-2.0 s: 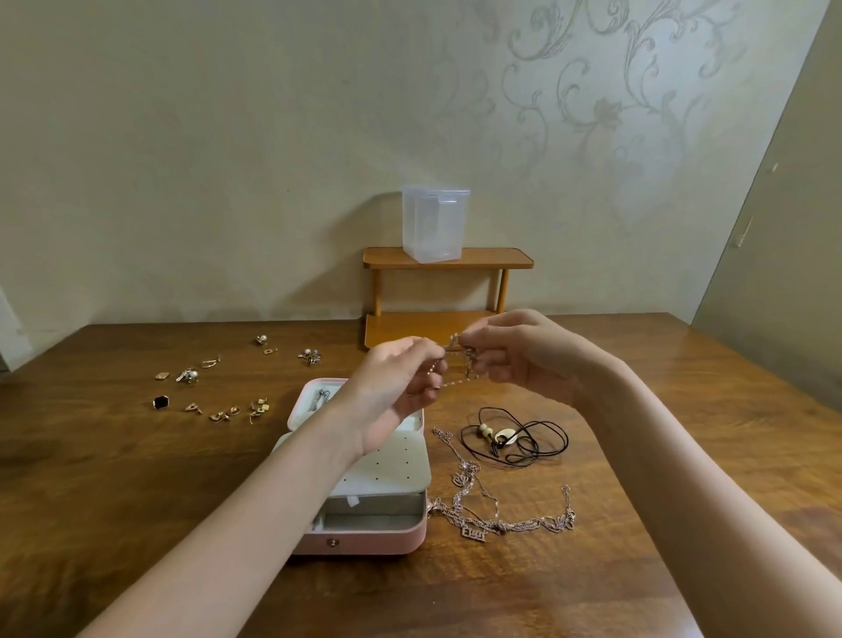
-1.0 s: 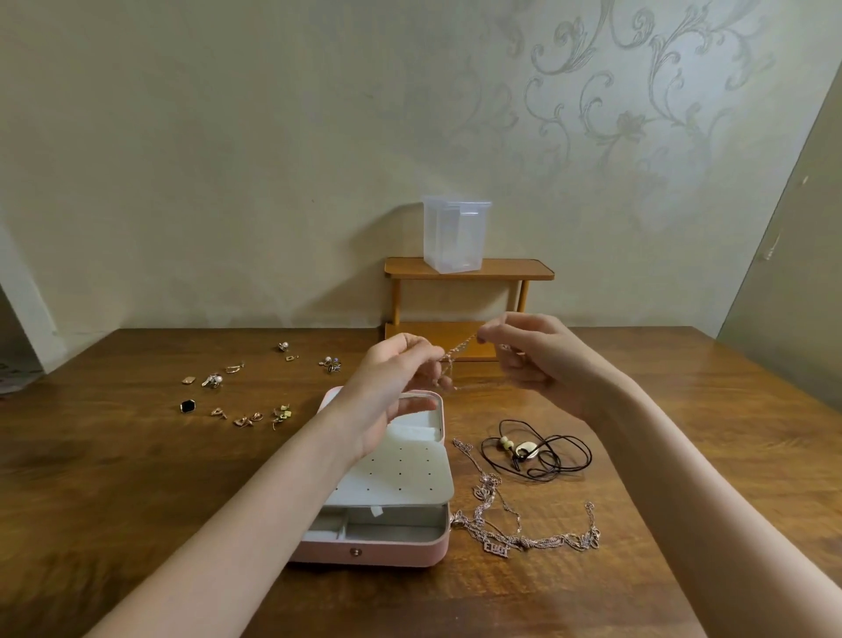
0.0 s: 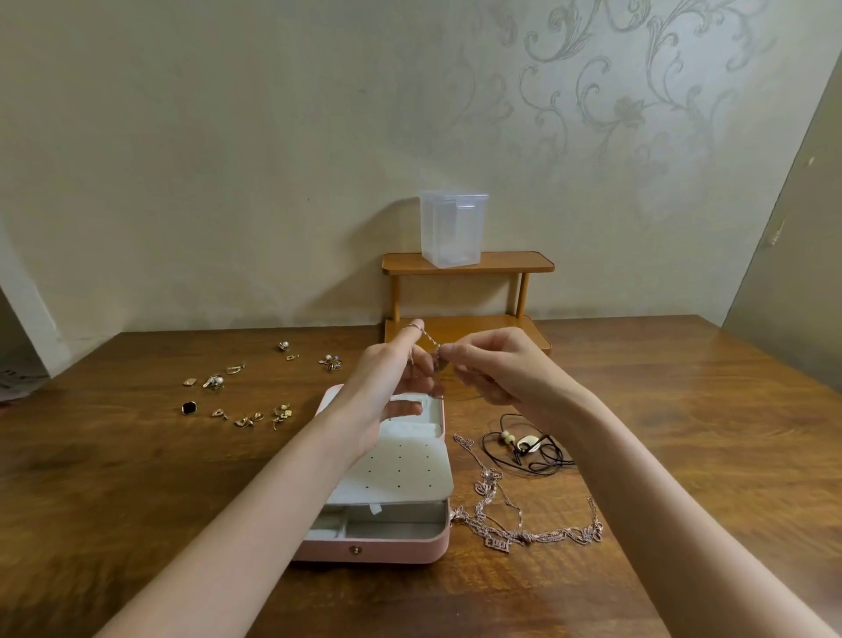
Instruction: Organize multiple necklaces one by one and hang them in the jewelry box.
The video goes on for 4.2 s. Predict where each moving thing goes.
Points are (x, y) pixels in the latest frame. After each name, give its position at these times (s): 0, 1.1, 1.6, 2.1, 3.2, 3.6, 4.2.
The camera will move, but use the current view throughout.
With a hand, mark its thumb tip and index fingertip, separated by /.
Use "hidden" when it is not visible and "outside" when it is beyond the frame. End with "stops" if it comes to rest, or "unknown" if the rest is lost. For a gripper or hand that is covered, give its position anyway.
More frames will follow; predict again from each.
thin silver chain necklace: (435, 353) (466, 353) (462, 355) (448, 343) (436, 333) (451, 326) (441, 338)
left hand: (420, 319)/(435, 369) (455, 358)/(463, 355) (430, 349)/(442, 349) (390, 345)/(381, 342) (412, 357)/(429, 358) (435, 364)/(437, 360) (426, 340)/(433, 341)
right hand: (438, 348)/(437, 372) (459, 336)/(452, 340) (474, 329)/(466, 336) (485, 342)/(480, 352) (472, 331)/(450, 255) (434, 325)/(460, 270) (444, 344)/(451, 291)

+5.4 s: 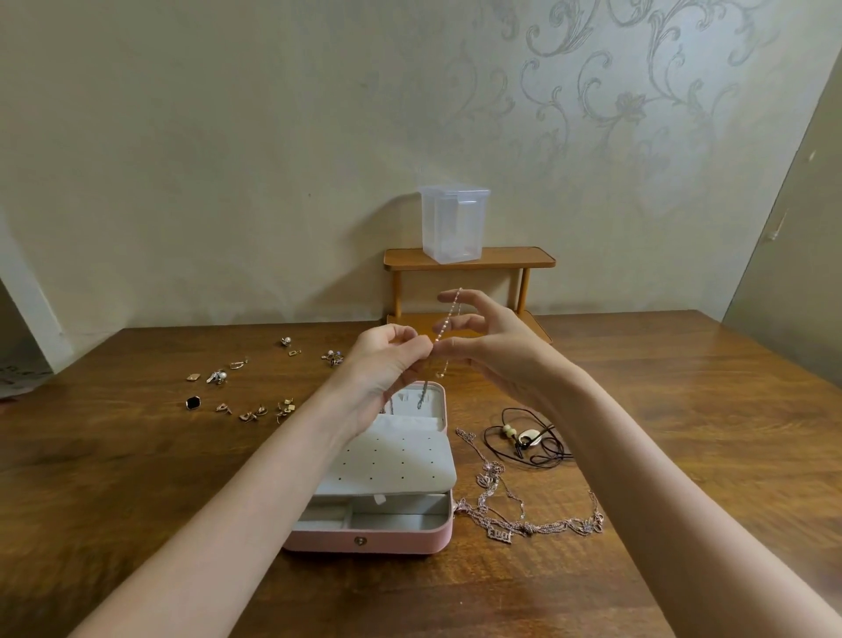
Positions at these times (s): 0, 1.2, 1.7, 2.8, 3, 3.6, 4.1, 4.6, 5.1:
thin silver chain necklace: (443, 332) (455, 341) (450, 411) (451, 428) (442, 425) (425, 401) stops
left hand: (431, 347)/(430, 341) (434, 361)/(440, 364) (454, 413)/(445, 408) (449, 414)/(455, 417) (441, 413)/(449, 413) (427, 375)/(431, 378) (430, 369)/(438, 374) (421, 349)/(428, 356) (417, 355)/(424, 360)
right hand: (425, 353)/(430, 298) (434, 368)/(429, 313) (453, 417)/(414, 373) (456, 411)/(416, 391) (451, 413)/(407, 382) (427, 367)/(423, 374) (428, 368)/(428, 379) (414, 340)/(429, 358) (418, 364)/(415, 375)

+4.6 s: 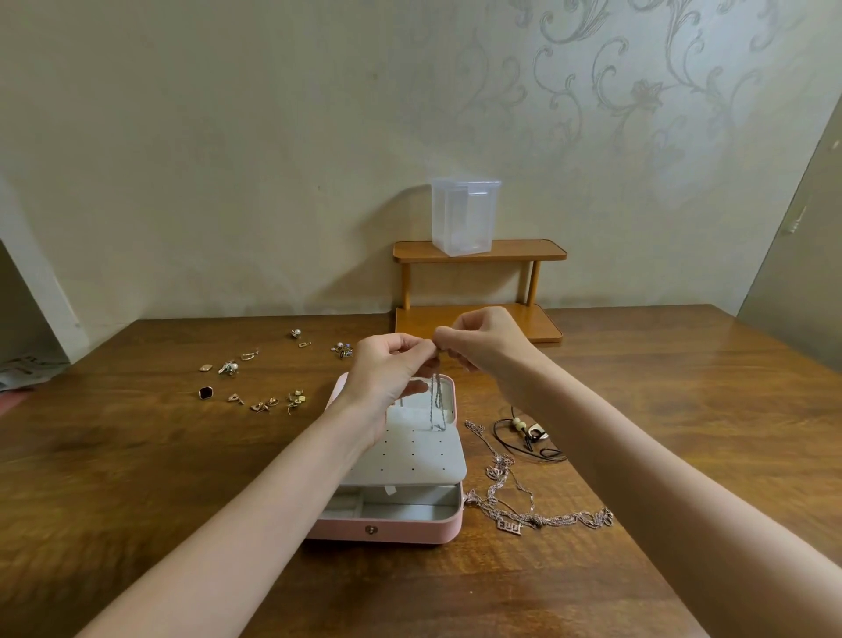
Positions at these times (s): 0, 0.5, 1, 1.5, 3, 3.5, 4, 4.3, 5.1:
thin silver chain necklace: (437, 392) (432, 395) (433, 399) (434, 392) (435, 388) (426, 385) (430, 385) (434, 386) (431, 366)
left hand: (432, 341)/(439, 348) (428, 348)/(435, 352) (430, 365)/(435, 369) (432, 348)/(429, 347) (438, 342)/(425, 333) (430, 338)/(425, 339) (428, 337)/(419, 331) (437, 337)/(431, 331) (425, 319)/(416, 306)
right hand: (425, 333)/(440, 350) (428, 357)/(425, 367) (440, 344)/(441, 351) (428, 349)/(432, 336) (433, 341)/(452, 335) (426, 339)/(440, 329) (426, 339)/(443, 324) (434, 331)/(450, 320) (428, 331)/(419, 326)

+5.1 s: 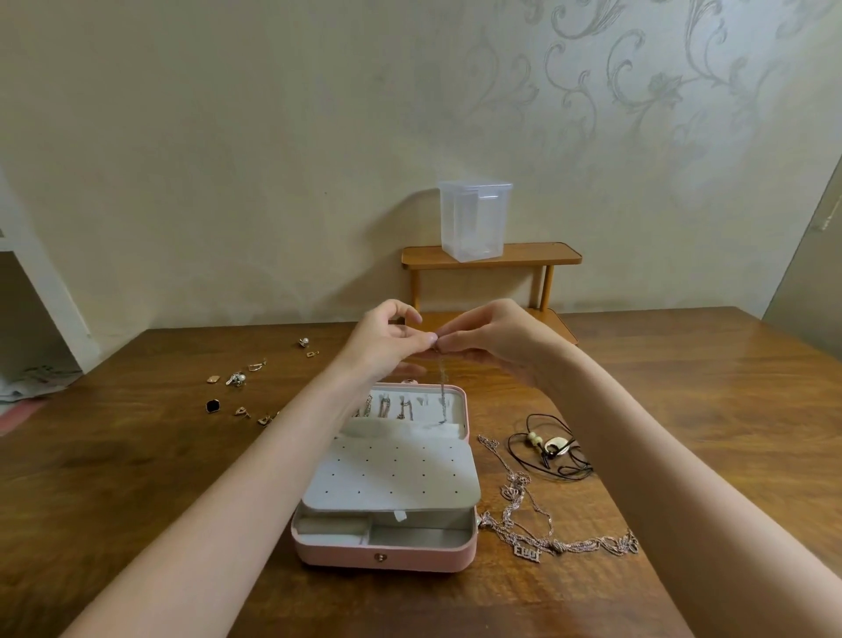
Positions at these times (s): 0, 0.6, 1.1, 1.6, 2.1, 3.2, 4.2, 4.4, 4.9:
thin silver chain necklace: (442, 381) (423, 341) (415, 342) (386, 355) (407, 316) (426, 323) (397, 369) stops
left hand: (435, 332)/(425, 318) (395, 346)/(395, 347) (348, 307)/(348, 306) (410, 294)/(412, 290) (369, 305)/(372, 310) (351, 354)/(355, 351) (408, 360)/(395, 343) (396, 347)/(394, 340) (391, 355)/(392, 335)
right hand: (438, 345)/(429, 339) (473, 292)/(476, 290) (470, 350)/(463, 357) (409, 352)/(398, 332) (447, 316)/(451, 317) (416, 233)/(417, 233) (372, 281)/(368, 285) (374, 275)/(372, 279) (398, 295)/(394, 302)

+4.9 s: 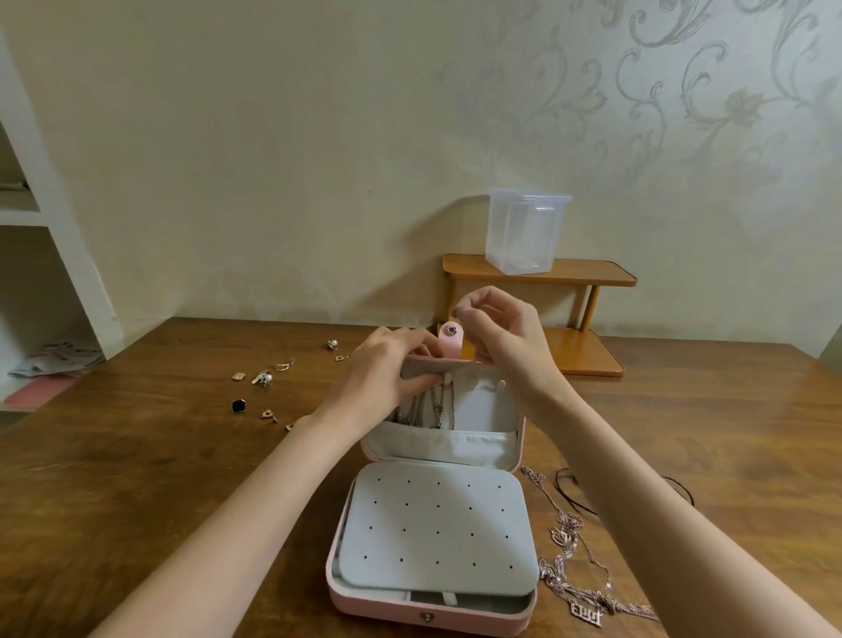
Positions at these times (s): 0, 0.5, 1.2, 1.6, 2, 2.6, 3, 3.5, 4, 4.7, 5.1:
thin silver chain necklace: (451, 388) (461, 383) (473, 377) (482, 380) (471, 388) (465, 390) (450, 402) (448, 405) (459, 435) stops
black cord pendant necklace: (579, 492) (579, 492) (579, 492) (579, 492) (579, 492) (579, 492) (579, 492) (579, 492) (579, 492) (629, 505) (696, 383)
left hand: (440, 372)/(441, 351) (441, 378)/(426, 364) (436, 377)/(430, 355) (433, 361)/(432, 353) (429, 357)/(430, 354) (425, 357)/(426, 350) (423, 359)/(424, 352) (422, 356)/(423, 350) (422, 373)/(422, 379) (572, 400)/(580, 395) (686, 354)/(706, 375)
right hand: (457, 309)/(452, 317) (410, 366)/(410, 381) (500, 321)/(497, 322) (502, 331)/(498, 334) (463, 365)/(455, 356) (473, 384)/(478, 395) (478, 375)/(481, 381) (472, 376)/(470, 389) (548, 391)/(549, 403) (576, 469)/(588, 469) (672, 249)/(667, 256)

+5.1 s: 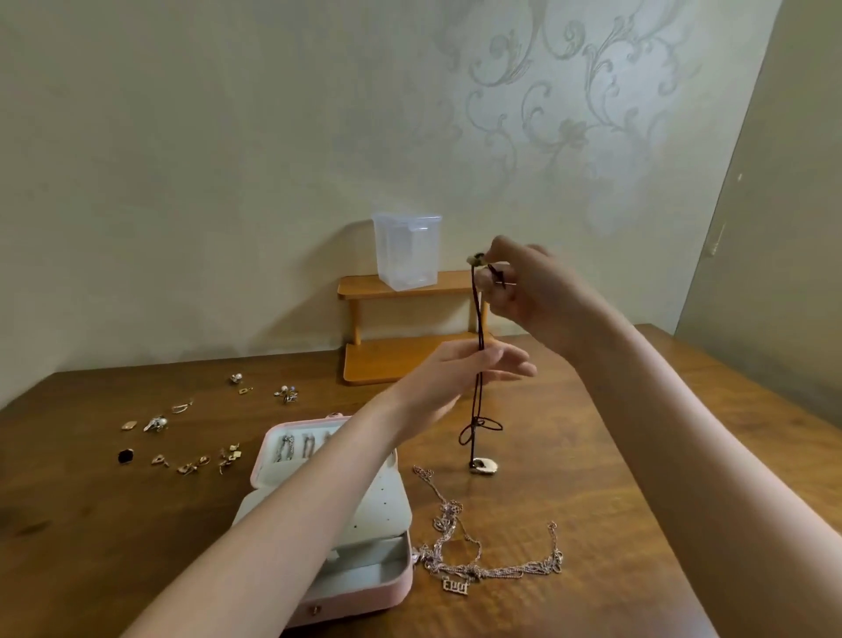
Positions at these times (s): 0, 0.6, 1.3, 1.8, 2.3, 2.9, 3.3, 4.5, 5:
black cord pendant necklace: (479, 368) (426, 323) (403, 360) (397, 263) (396, 325) (342, 346) (339, 352) (336, 390) (314, 405)
left hand: (508, 344)/(529, 360) (422, 341)/(441, 353) (422, 277)/(431, 293) (375, 290)/(384, 306) (399, 259)/(417, 265) (374, 223)/(385, 244) (362, 313)/(407, 339) (339, 432)/(342, 439) (346, 428)/(331, 436)
right hand: (483, 260)/(476, 265) (526, 161)/(520, 164) (435, 272)/(407, 307) (452, 242)/(438, 265) (417, 276)/(406, 301) (363, 279)/(345, 301) (369, 260)/(359, 265) (344, 375)/(345, 393) (327, 394)/(328, 408)

